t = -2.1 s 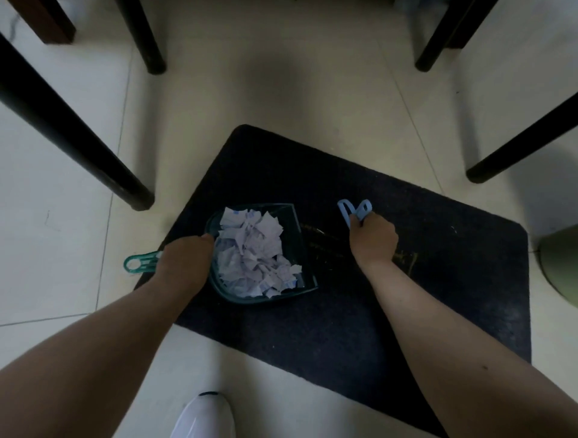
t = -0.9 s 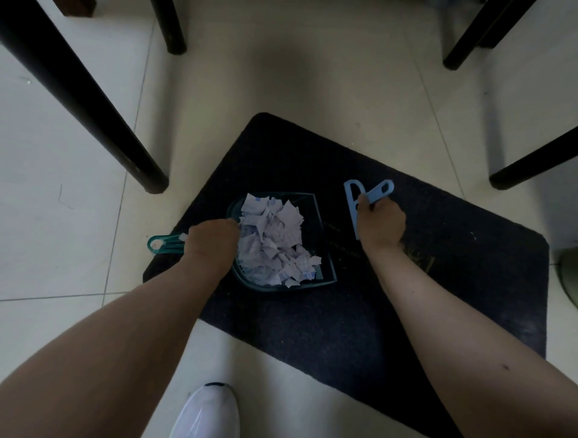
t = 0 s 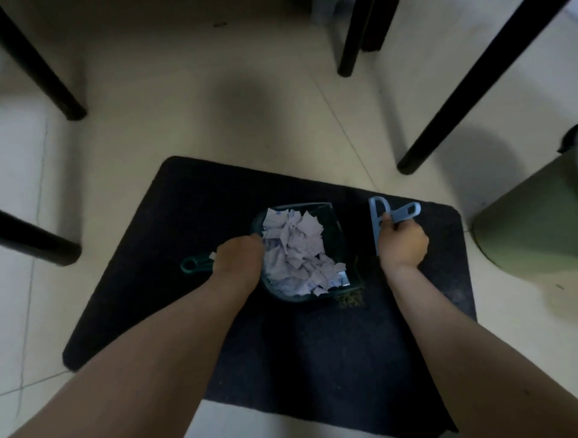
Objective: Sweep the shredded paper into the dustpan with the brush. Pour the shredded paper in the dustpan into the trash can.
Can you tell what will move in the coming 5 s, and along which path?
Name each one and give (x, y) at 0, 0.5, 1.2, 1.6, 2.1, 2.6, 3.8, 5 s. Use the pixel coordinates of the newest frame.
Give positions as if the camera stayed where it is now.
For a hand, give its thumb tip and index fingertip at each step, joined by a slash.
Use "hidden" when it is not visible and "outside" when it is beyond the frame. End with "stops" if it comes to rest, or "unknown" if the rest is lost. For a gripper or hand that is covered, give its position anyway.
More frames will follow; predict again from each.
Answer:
green translucent dustpan: (300, 252) (353, 243) (352, 243) (353, 243) (353, 242) (379, 221) outside outside
small blue hand brush: (380, 219) (428, 204) (404, 214) (410, 214) (387, 220) (450, 175) outside outside
pile of shredded white paper: (298, 252) (350, 244) (349, 244) (349, 244) (347, 244) (371, 223) outside outside
left hand: (247, 252)/(251, 245) (308, 236)/(309, 231) (304, 235)/(304, 235) (305, 238)/(307, 236) (312, 257)/(303, 254) (339, 244)/(319, 240) outside outside
right hand: (391, 212)/(390, 230) (436, 201)/(437, 213) (409, 209)/(411, 220) (420, 206)/(419, 219) (396, 209)/(395, 221) (475, 149)/(464, 181) outside outside

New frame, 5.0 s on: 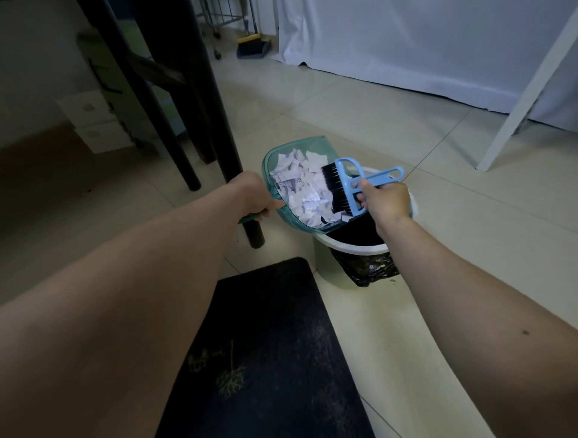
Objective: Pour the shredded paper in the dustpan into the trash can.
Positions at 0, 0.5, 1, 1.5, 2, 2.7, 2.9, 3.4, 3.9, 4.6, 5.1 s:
small blue hand brush: (350, 185) (347, 170) (373, 181) (348, 184) (317, 177) (322, 181) (342, 188) (333, 173) (361, 175) (363, 183) (341, 190)
pile of shredded white paper: (305, 188) (301, 191) (307, 191) (300, 192) (297, 202) (296, 199) (300, 194) (299, 198) (307, 195) (320, 201) (315, 206)
right hand: (361, 179)/(358, 187) (360, 167)/(356, 171) (383, 174)/(379, 191) (356, 178)/(352, 192) (330, 170)/(325, 178) (336, 173)/(332, 182) (350, 181)/(348, 195) (346, 168)/(340, 177) (371, 169)/(364, 185) (374, 176)/(369, 196) (351, 182)/(349, 200)

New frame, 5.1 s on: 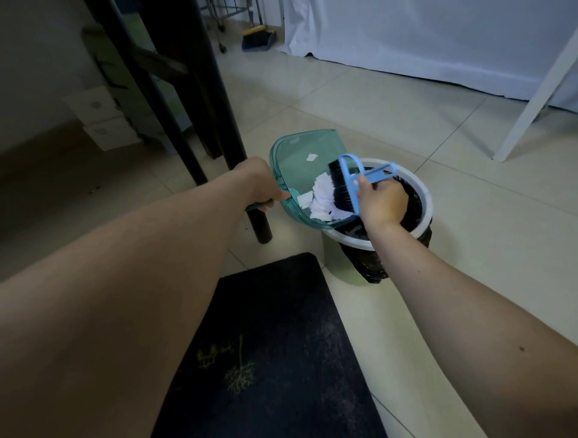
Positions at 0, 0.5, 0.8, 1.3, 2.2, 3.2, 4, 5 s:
green translucent dustpan: (312, 178) (309, 176) (309, 177) (313, 174) (313, 175) (341, 156) (338, 159) (265, 195)
small blue hand brush: (350, 182) (353, 165) (360, 180) (312, 179) (345, 171) (394, 185) (390, 186) (310, 146)
left hand: (290, 194)/(276, 197) (287, 193)/(273, 196) (287, 192)/(271, 196) (289, 190)/(274, 195) (287, 186)/(271, 191) (284, 160)/(283, 158) (280, 167)/(279, 163) (251, 230)/(241, 236)
right hand: (362, 174)/(359, 192) (367, 160)/(359, 176) (371, 172)/(369, 194) (328, 169)/(321, 180) (360, 167)/(348, 177) (405, 176)/(392, 193) (404, 179)/(392, 194) (313, 156)/(314, 138)

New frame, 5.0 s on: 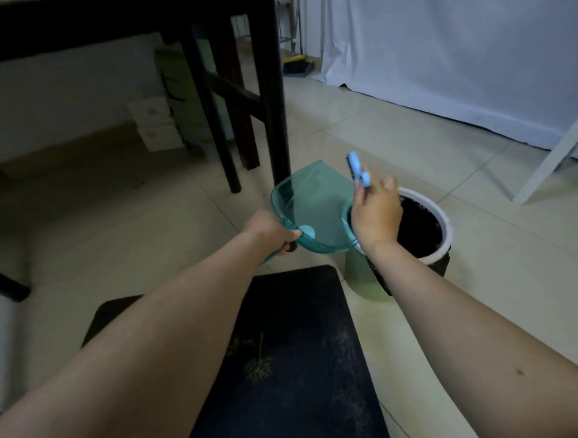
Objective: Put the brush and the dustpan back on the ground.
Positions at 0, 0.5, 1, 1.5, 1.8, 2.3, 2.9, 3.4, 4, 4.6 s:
green translucent dustpan: (314, 206) (290, 203) (350, 208) (473, 232) (490, 279) (436, 342) (404, 332) stops
small blue hand brush: (358, 172) (279, 225) (389, 244) outside outside (514, 372) (448, 337) (440, 330) (477, 318) (477, 318)
black floor mat with yellow print: (257, 352) (257, 352) (257, 352) (257, 352) (257, 352) (257, 352) (257, 352) (257, 352) (257, 352) (222, 373)
left hand: (300, 232)/(290, 237) (265, 254)/(266, 251) (404, 274)/(425, 286) (560, 344)/outside outside (451, 390)/(460, 394) (412, 372)/(408, 369) (401, 363)/(398, 362) (309, 339)/(303, 345) (215, 398)/(197, 384)
right hand: (360, 180)/(361, 166) (314, 227)/(288, 211) (409, 265)/(433, 288) outside outside outside/(534, 432) (463, 397)/(466, 382) (458, 375)/(466, 356) (345, 351)/(352, 332) (289, 398)/(300, 389)

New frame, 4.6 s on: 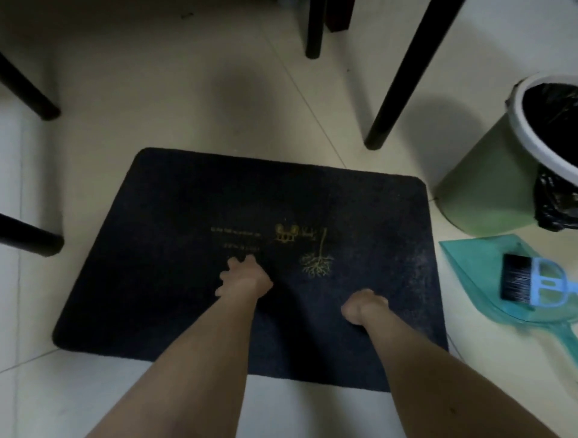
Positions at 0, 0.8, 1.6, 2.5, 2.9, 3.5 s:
black floor mat with yellow print: (257, 257) (243, 265) (248, 256) (248, 261) (251, 266) (254, 267)
left hand: (273, 280)/(250, 260) (253, 318)/(224, 291) (264, 323)/(229, 280) (269, 328)/(233, 286) (273, 334)/(237, 291) (277, 338)/(238, 295)
right hand: (350, 303)/(358, 297) (319, 294)/(350, 278) (321, 276)/(352, 255) (325, 278)/(355, 257) (329, 282)/(359, 260) (330, 282)/(361, 261)

